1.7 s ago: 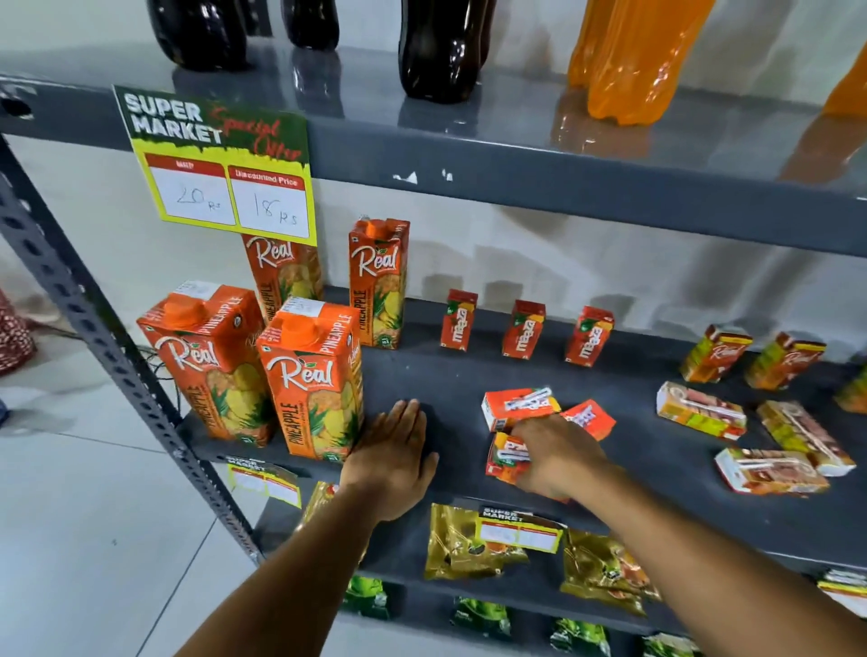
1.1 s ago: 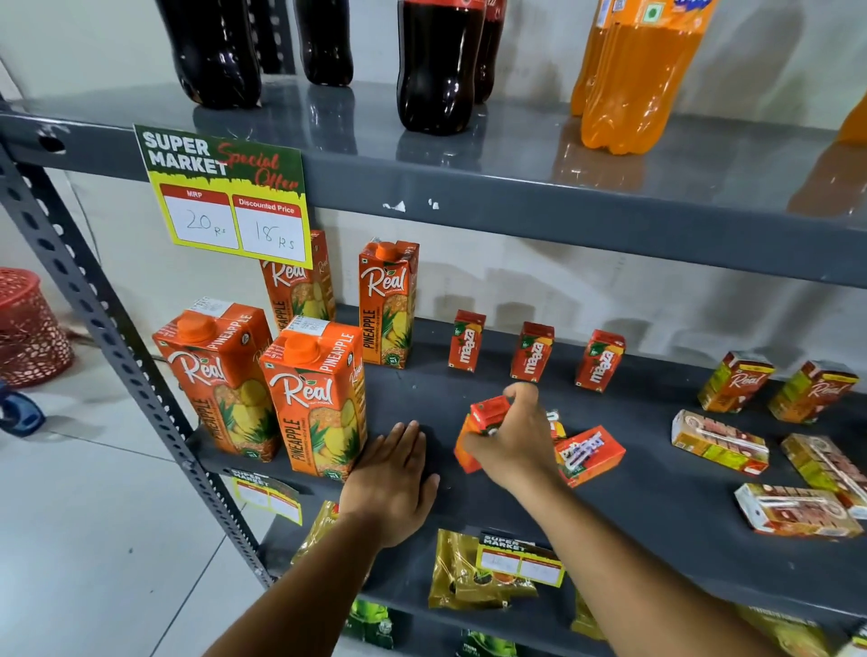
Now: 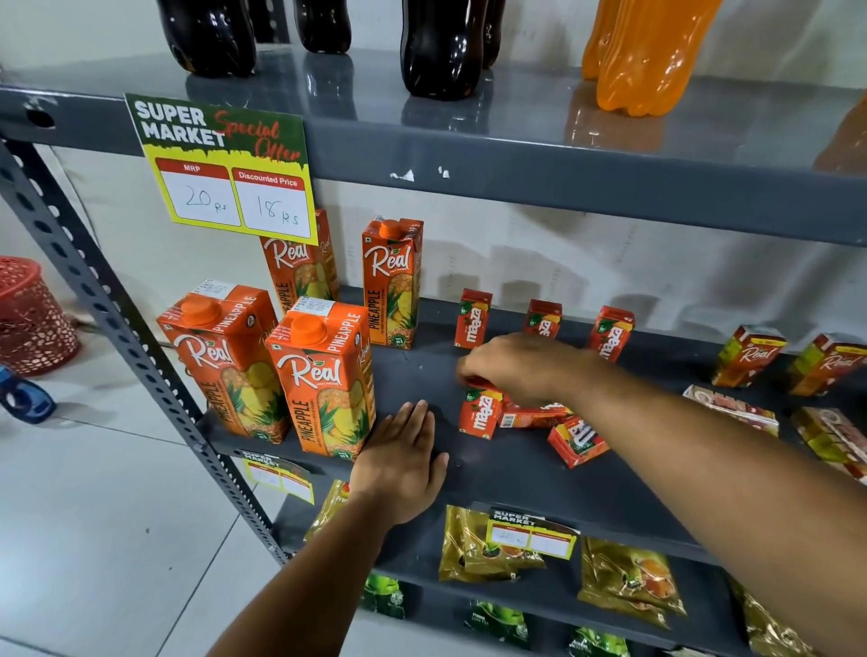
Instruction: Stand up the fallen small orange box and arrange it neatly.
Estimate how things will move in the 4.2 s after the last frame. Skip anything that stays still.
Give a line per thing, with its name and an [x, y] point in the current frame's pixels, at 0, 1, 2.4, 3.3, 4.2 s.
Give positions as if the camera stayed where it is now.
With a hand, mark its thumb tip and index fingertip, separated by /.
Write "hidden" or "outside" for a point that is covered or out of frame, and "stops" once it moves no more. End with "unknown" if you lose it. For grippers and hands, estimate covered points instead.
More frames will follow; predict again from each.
small orange Maaza juice box: [578, 439] [611, 417] [620, 415] stops
small orange Maaza juice box: [534, 415] [534, 415] [534, 415] [547, 402] [548, 405]
right hand: [501, 384]/[466, 380] [604, 443]/[608, 403] [631, 416]/[577, 367] [568, 386]/[533, 379] [528, 356]/[565, 360]

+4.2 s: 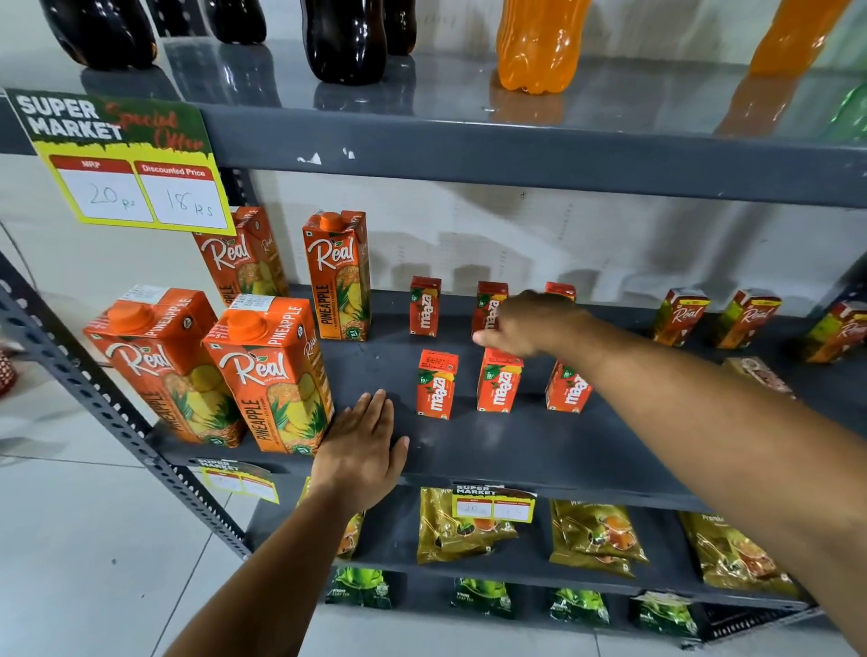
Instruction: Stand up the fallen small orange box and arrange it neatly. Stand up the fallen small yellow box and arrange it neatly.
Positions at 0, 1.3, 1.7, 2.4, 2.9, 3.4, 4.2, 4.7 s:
small yellow Real juice box: [759, 375] [863, 388] outside outside outside outside stops
small yellow Real juice box: [722, 426] [722, 426] [722, 426] [722, 426] [722, 426] [728, 432] [780, 392] [786, 391]
left hand: [402, 435]/[382, 408] [688, 460]/[635, 416] [692, 460]/[638, 413] [694, 460]/[639, 414] [694, 460]/[638, 415] [696, 465]/[641, 419] [693, 461]/[638, 414] [680, 457]/[639, 414]
right hand: [475, 334]/[511, 335] [776, 384]/[786, 384] [842, 405]/[844, 383] outside/[839, 359] [840, 380]/outside [768, 449]/[736, 417] [798, 394]/[765, 353] [754, 367]/[792, 356]

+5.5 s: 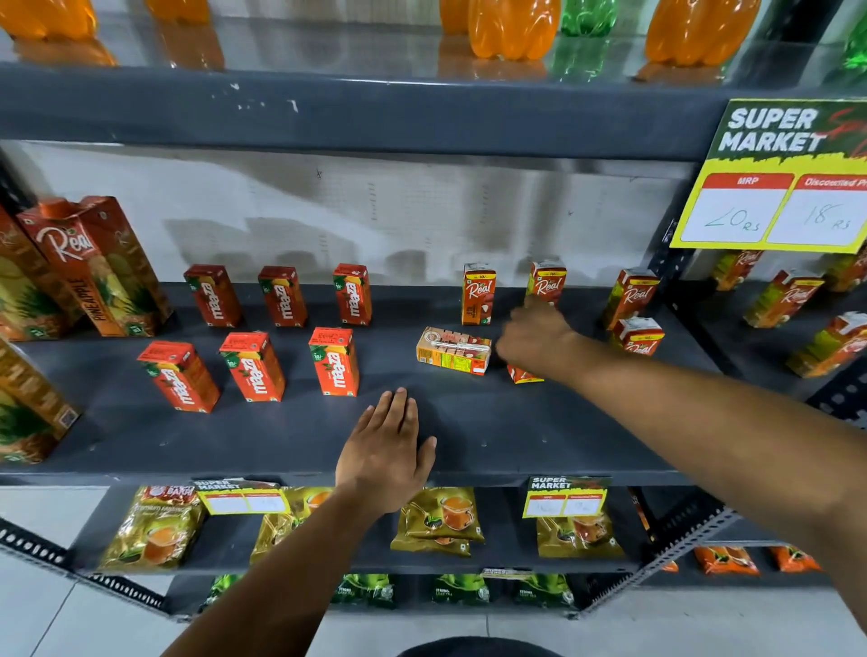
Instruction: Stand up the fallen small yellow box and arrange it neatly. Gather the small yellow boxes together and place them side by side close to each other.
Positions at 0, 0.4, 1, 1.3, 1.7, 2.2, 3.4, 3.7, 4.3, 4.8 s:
small yellow Real juice box: [637, 337] [637, 337] [637, 337] [637, 337] [637, 337] [637, 337] [637, 337] [637, 337] [641, 343] [639, 410]
small yellow Real juice box: [523, 368] [536, 344] [547, 339] [547, 339] [547, 339] [547, 339] [547, 339] [563, 341] [600, 344] [595, 407]
small yellow Real juice box: [454, 351] [454, 351] [449, 353] [441, 360] [665, 385] [688, 367] [693, 357] [673, 353] [669, 345] [679, 416]
left hand: [432, 436]/[412, 393] [432, 432]/[411, 391] [433, 433]/[413, 392] [431, 434]/[410, 391] [483, 420]/[460, 378] [526, 427]/[493, 387] [538, 390]/[495, 336] [577, 375]/[553, 342] [614, 380]/[592, 346] [614, 455]/[596, 412]
right hand: [523, 353]/[519, 346] [541, 361]/[549, 312] [458, 361]/[453, 335] [460, 378]/[453, 335] [688, 391]/[643, 346] [714, 349]/[692, 337] [719, 297]/[702, 316] [689, 308]/[686, 320] [634, 366]/[639, 345] [644, 460]/[649, 422]

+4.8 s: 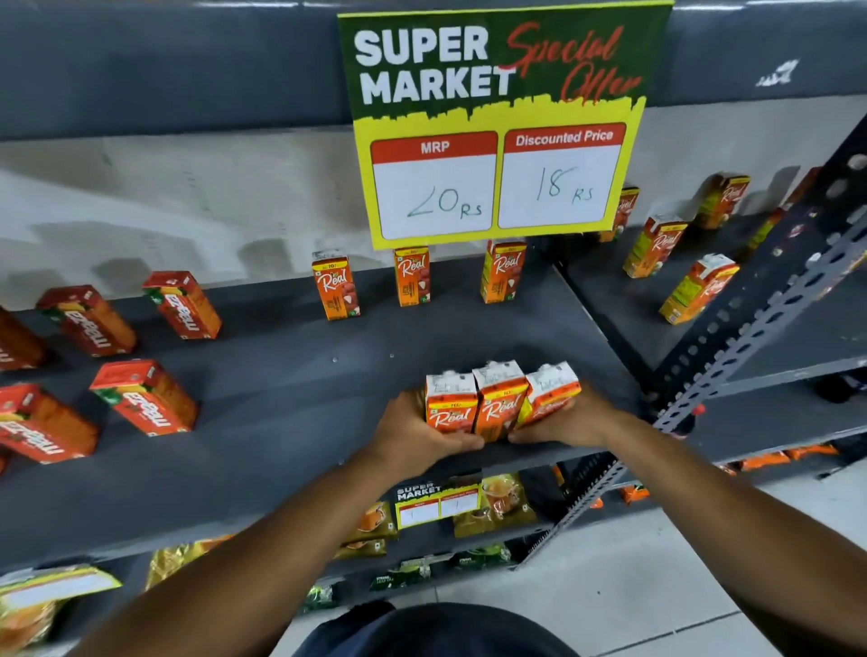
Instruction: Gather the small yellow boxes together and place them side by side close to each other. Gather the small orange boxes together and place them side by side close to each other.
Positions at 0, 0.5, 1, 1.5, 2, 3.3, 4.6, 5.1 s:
small orange Maaza juice box: outside outside outside outside outside outside outside [12, 427]
small orange Maaza juice box: [144, 397] [144, 397] [144, 397] [144, 397] [144, 397] [144, 397] [146, 399] [83, 412]
small yellow Real juice box: [451, 404] [454, 419] [456, 417] [462, 410] [455, 421] [460, 412] [467, 436] [467, 436]
left hand: [481, 449]/[462, 404] [482, 461]/[469, 420] [495, 460]/[467, 414] [503, 458]/[469, 409] [449, 486]/[397, 389] [491, 463]/[461, 412] outside [17, 472]/outside
right hand: [515, 446]/[517, 406] [516, 454]/[511, 417] [516, 455]/[507, 412] [517, 450]/[509, 407] [564, 462]/[598, 374] [531, 448]/[531, 415] [113, 448]/[131, 397] [66, 470]/[63, 419]

